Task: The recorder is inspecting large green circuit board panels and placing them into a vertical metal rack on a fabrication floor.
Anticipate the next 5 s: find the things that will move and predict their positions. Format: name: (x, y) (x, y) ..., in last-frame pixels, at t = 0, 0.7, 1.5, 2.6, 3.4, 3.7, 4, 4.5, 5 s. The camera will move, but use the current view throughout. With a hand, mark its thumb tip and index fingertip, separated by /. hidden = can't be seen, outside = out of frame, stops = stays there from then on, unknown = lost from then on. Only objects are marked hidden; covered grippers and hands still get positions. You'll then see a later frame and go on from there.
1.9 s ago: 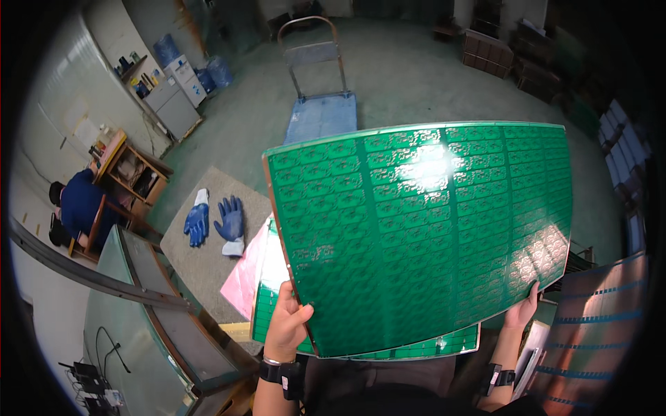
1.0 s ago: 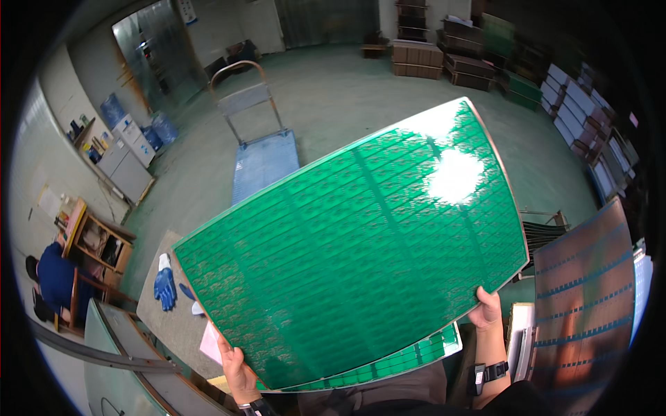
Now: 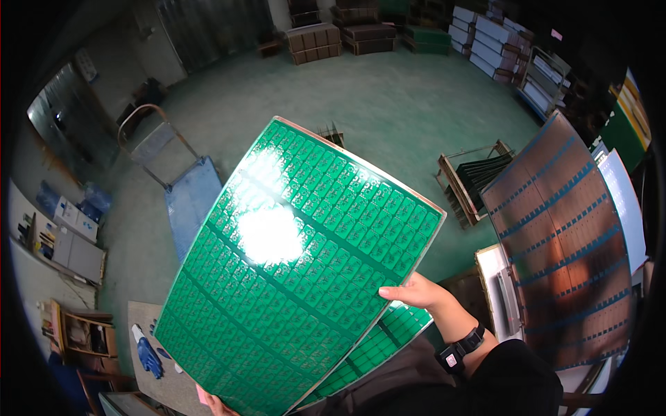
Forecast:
large green circuit board panel: (291, 265) (275, 242) (275, 154) (280, 181) (281, 185) (281, 188) (284, 202) (290, 201) hidden
large green circuit board panel: (375, 348) (375, 348) (375, 348) (375, 348) (375, 348) (375, 348) (375, 348) (375, 348) (307, 316)
left hand: (208, 393)/(199, 384) (226, 376)/(215, 366) (231, 374)/(219, 363) unknown
right hand: (380, 292)/(366, 272) (340, 327)/(327, 303) (301, 170)/(300, 157) (293, 188)/(289, 172) (297, 178)/(293, 158) (291, 179)/(288, 160) (291, 209)/(292, 193) (415, 234)/(414, 227) (425, 241)/(422, 249)

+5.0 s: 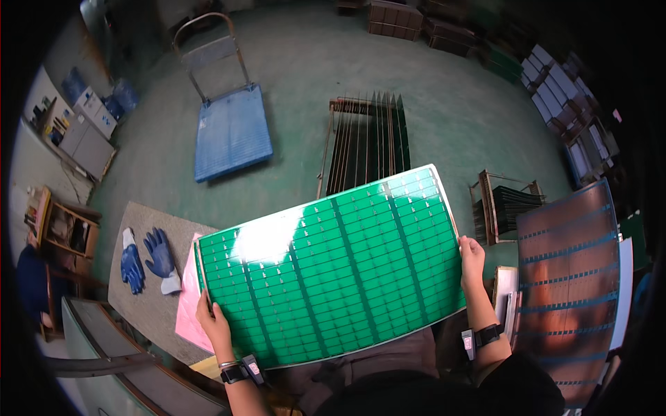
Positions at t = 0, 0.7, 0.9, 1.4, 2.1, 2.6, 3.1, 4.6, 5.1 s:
large green circuit board panel: (331, 270) (328, 256) (333, 250) (364, 259) (371, 227) (362, 219) (352, 233) (383, 296) (371, 253)
left hand: (215, 307)/(205, 292) (178, 291)/(180, 279) (169, 292)/(170, 278) (188, 304)/(180, 286) (245, 301)/(239, 270) (249, 309)/(239, 274) (205, 297)/(215, 286) (164, 307)/(158, 293) (207, 306)/(193, 281)
right hand: (463, 237)/(457, 244) (485, 206)/(474, 203) (492, 204)/(484, 196) (522, 206)/(522, 192) (510, 224)/(503, 212) (506, 229)/(496, 220) (522, 227)/(512, 214) (524, 190)/(523, 179) (515, 219)/(510, 206)

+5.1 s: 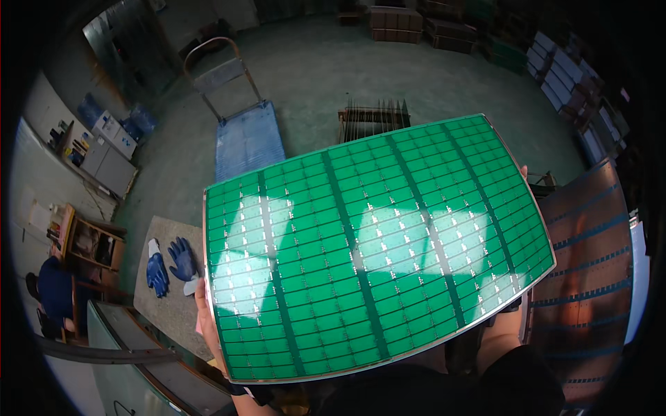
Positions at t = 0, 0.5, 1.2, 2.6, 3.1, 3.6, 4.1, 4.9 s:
large green circuit board panel: (369, 250) (336, 197) (276, 109) (288, 137) (298, 139) (294, 138) (293, 139) (298, 151)
left hand: (219, 296)/(209, 276) (268, 276)/(262, 255) (252, 300)/(256, 295) (251, 307)/(255, 302) stops
right hand: (520, 211)/(513, 198) (446, 239)/(411, 230) (367, 139)/(368, 132) (355, 152)/(355, 139) (358, 144)/(356, 135) (352, 142)/(352, 133) (353, 143)/(353, 134) (359, 137)/(359, 131)

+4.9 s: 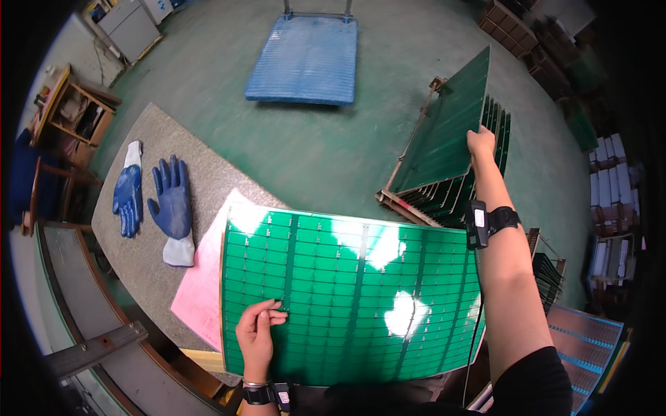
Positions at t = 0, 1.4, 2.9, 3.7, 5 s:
large green circuit board panel: (447, 130) (437, 124) (421, 115) (379, 86) (433, 124)
left hand: (265, 311)/(271, 302) (263, 314)/(271, 307) (392, 233)/(410, 223) (335, 172)/(350, 159) (323, 150)/(339, 148)
right hand: (470, 133)/(470, 125) (447, 150)/(459, 142) (424, 119)/(431, 130) (406, 173)/(406, 174) (450, 157)/(459, 166)

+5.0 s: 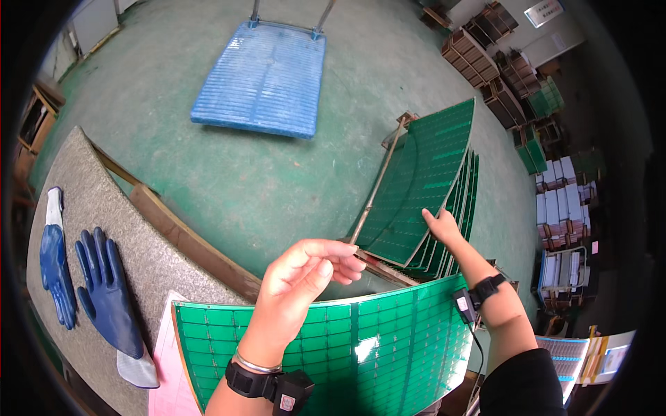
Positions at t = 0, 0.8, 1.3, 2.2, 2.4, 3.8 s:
large green circuit board panel: (421, 182) (396, 188) (396, 183) (396, 183) (396, 183) hidden
large green circuit board panel: (343, 359) (343, 359) (343, 359) (343, 359) (343, 359) (393, 359)
left hand: (331, 261)/(347, 249) (333, 260)/(349, 249) (333, 273)/(351, 256) (337, 247)/(352, 233) (331, 242)/(342, 227) (152, 351)/(150, 337)
right hand: (426, 211)/(432, 218) (420, 198)/(422, 208) (369, 207)/(372, 205) (468, 197)/(458, 194) (506, 260)/(499, 254) (518, 335)/(503, 330)

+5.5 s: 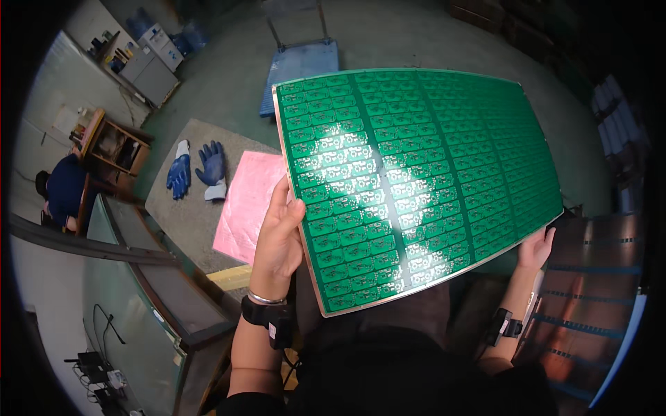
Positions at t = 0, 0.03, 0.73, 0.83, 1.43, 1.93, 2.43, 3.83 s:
large green circuit board panel: (416, 172) (417, 170) (420, 151) (418, 146) (425, 138) (425, 142) (504, 92) (455, 100)
left hand: (301, 200)/(301, 171) (301, 200)/(300, 171) (266, 210)/(259, 181) (259, 211)/(250, 182) (239, 219)/(230, 194) (244, 236)/(230, 215) (351, 185)/(350, 165) (279, 199)/(276, 184)
right hand: (553, 228)/(548, 212) (552, 228)/(549, 212) (532, 224)/(527, 208) (528, 225)/(523, 209) (507, 228)/(504, 202) (501, 212)/(495, 189) (519, 194)/(517, 183) (462, 115)/(464, 109)

